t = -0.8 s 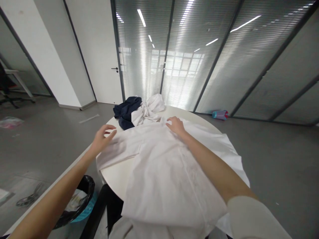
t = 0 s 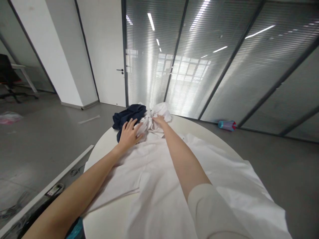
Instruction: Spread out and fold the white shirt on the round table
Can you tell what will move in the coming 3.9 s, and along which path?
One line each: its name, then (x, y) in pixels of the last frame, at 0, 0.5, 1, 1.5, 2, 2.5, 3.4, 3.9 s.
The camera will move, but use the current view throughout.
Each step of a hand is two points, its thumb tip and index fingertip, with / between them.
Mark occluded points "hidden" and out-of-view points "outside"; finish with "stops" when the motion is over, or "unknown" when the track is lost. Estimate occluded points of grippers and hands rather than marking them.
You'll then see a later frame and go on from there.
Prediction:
white shirt: (160, 112) (163, 107) (218, 127) outside (227, 236) (206, 235) outside (197, 234)
left hand: (144, 134)/(143, 123) (146, 140)/(146, 128) (145, 140)/(143, 131) outside (164, 202)/(167, 196) unknown
right hand: (151, 116)/(154, 115) (171, 83)/(172, 85) outside outside outside (267, 211)/(271, 197) outside (252, 196)/(239, 180)

